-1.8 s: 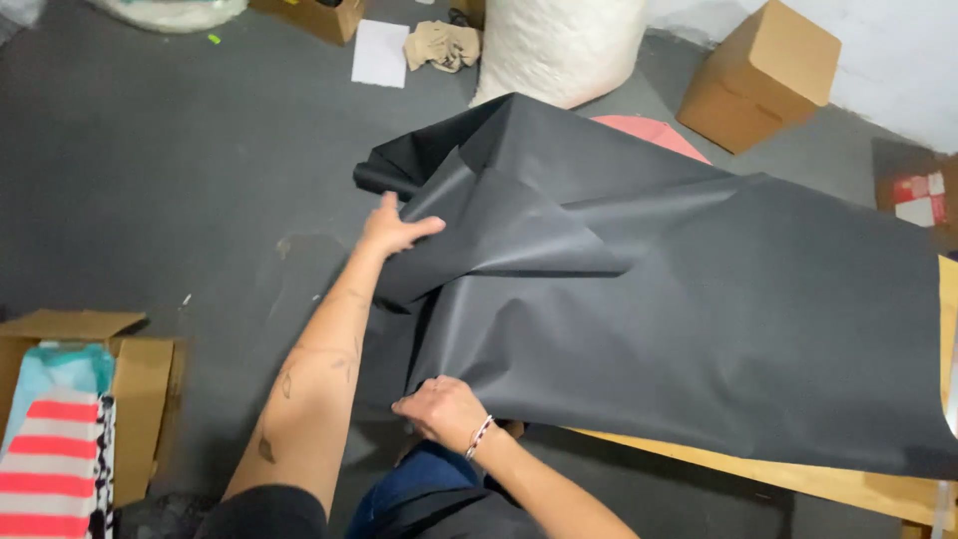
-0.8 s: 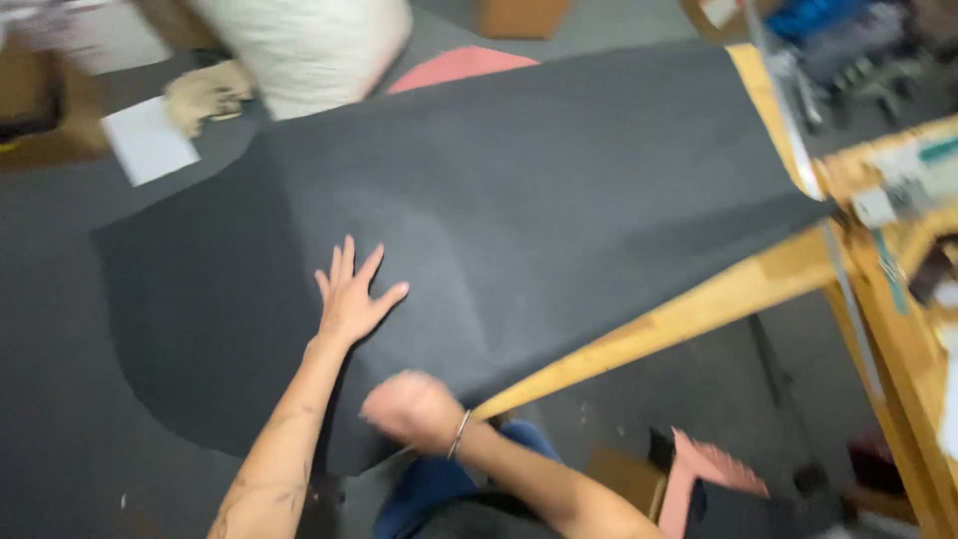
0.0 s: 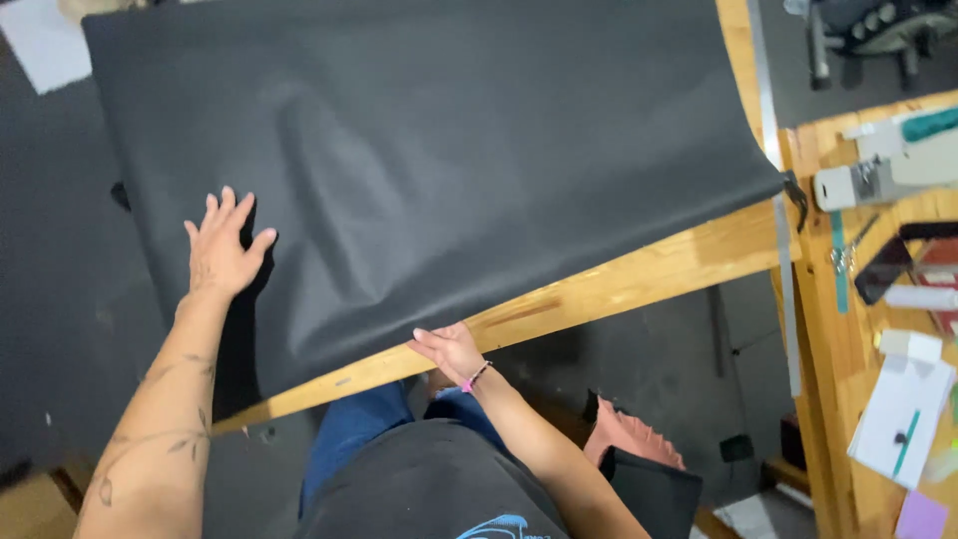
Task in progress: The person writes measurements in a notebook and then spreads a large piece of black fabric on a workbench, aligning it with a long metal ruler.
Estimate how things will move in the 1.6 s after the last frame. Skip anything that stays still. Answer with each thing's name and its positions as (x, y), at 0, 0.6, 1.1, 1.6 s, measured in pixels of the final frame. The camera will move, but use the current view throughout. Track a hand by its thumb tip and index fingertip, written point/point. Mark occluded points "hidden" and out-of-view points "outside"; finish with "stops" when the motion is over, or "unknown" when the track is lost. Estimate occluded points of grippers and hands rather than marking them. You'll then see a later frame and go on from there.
large black fabric sheet: (427, 165) (428, 147) (404, 144) (431, 154)
left hand: (272, 231)/(251, 197) (287, 154)/(265, 115) (316, 329)/(332, 369) (162, 365)/(164, 344)
right hand: (415, 340)/(418, 328) (410, 311)/(418, 324) (415, 279)/(426, 292) (601, 229)/(593, 239)

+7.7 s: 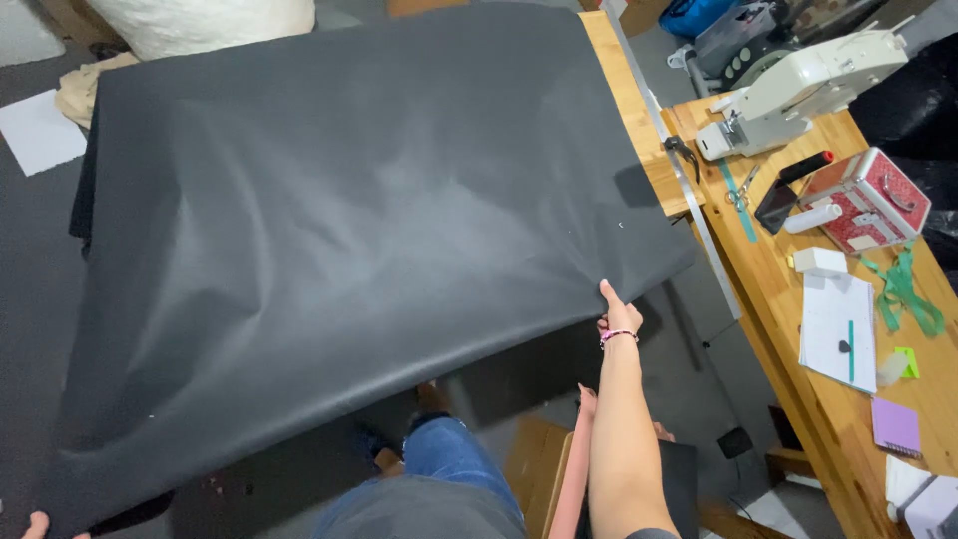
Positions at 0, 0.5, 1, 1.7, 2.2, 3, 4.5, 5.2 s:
large black fabric sheet: (359, 232) (362, 242) (374, 239) (440, 182) (482, 151) (487, 145) (488, 142) (495, 136)
long metal ruler: (669, 150) (669, 150) (669, 150) (669, 150) (669, 150) (669, 150) (604, 135) (629, 121)
right hand: (600, 283)/(611, 297) (600, 310)/(610, 321) (599, 310)/(610, 328) (596, 307)/(602, 320) (591, 310)/(604, 325) (657, 274)/(659, 288) (651, 260)/(661, 246) (633, 267)/(601, 261)

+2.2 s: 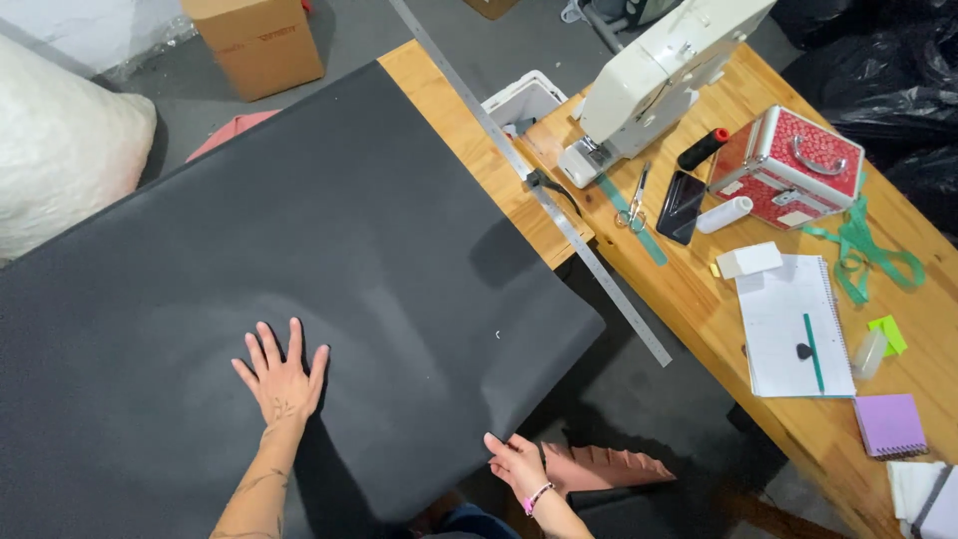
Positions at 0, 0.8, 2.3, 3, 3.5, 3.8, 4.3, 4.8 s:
large black fabric sheet: (284, 307) (292, 294) (284, 299) (315, 262) (349, 255) (346, 260) (300, 294) (298, 297)
long metal ruler: (516, 162) (516, 162) (447, 209) (452, 204) (452, 204) (452, 204) (452, 204) (452, 217)
left hand: (323, 351)/(292, 321) (339, 352)/(308, 319) (341, 353)/(309, 319) (344, 351)/(309, 318) (351, 349)/(314, 315) (349, 353)/(314, 317) (341, 351)/(310, 318) (341, 351)/(311, 317)
right hand: (486, 435)/(506, 449) (569, 338)/(581, 345) (547, 339)/(555, 317) (534, 346)/(503, 339) (556, 368)/(562, 371) (564, 371)/(573, 371) (630, 402)/(577, 370) (617, 394)/(577, 371)

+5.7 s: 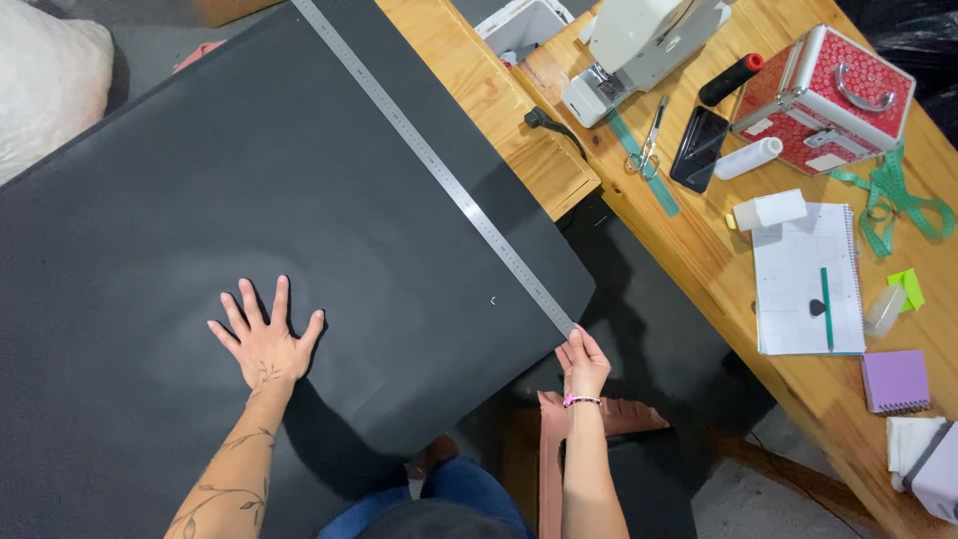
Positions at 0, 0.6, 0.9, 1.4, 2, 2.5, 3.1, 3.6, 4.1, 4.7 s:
large black fabric sheet: (269, 255) (267, 254) (263, 260) (243, 256) (243, 256) (243, 256) (164, 319) (137, 372) (120, 406) (61, 452)
long metal ruler: (422, 153) (418, 154) (413, 153) (409, 151) (411, 115) (475, 96) (423, 170) stops
left hand: (319, 314)/(283, 278) (317, 315)/(281, 279) (316, 316)/(280, 280) (318, 318)/(280, 282) (315, 316)/(278, 281) (313, 317)/(277, 281) (295, 326)/(260, 290) (283, 374)/(254, 304) (289, 385)/(263, 315) outside
right hand: (572, 331)/(576, 326) (567, 332)/(582, 328) (567, 332)/(582, 329) (568, 318)/(575, 320) (555, 297)/(557, 290) (609, 257)/(611, 251) (373, 452)/(379, 425) (336, 467)/(315, 462) outside outside

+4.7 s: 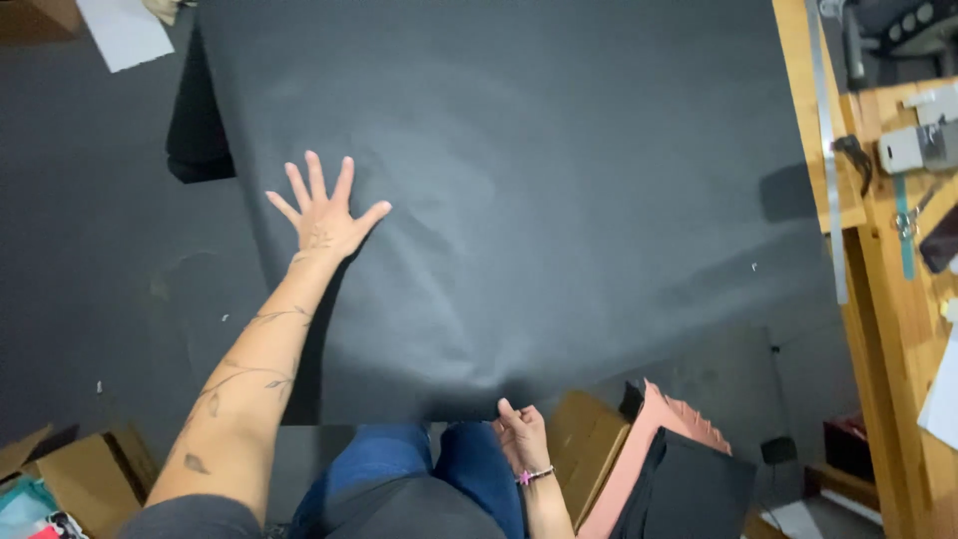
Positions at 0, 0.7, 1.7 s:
large black fabric sheet: (516, 187) (497, 176) (521, 187)
left hand: (390, 204)/(347, 159) (381, 185)/(340, 138) (408, 220)/(366, 170)
right hand: (504, 402)/(522, 417) (503, 398)/(504, 385) (509, 443)/(526, 463)

